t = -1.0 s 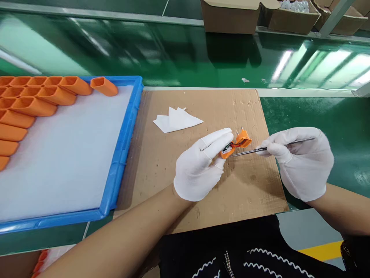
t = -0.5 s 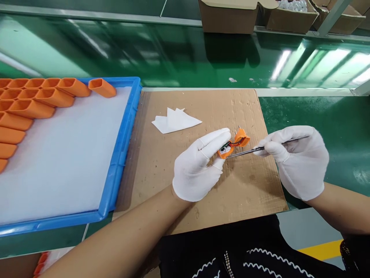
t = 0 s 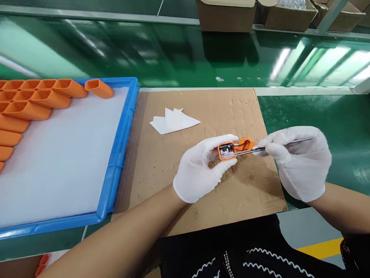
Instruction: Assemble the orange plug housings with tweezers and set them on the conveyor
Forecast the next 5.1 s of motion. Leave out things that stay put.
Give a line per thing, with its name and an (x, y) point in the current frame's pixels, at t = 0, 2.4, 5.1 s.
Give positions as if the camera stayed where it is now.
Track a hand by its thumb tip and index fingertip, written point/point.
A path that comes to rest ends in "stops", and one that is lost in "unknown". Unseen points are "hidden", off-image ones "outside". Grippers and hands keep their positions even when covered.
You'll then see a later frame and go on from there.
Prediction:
orange plug housing with wired cap: (234, 149) (230, 151) (182, 69)
metal tweezers: (266, 148) (280, 146) (225, 121)
right hand: (267, 148)/(280, 143) (270, 161)/(284, 177) (223, 138)/(218, 132)

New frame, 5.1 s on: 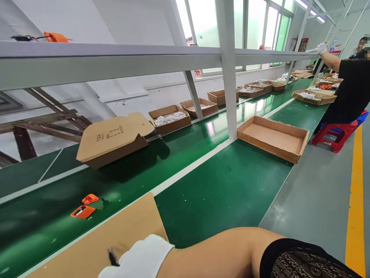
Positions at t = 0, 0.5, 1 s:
metal tweezers: (113, 259) (117, 260) (121, 261)

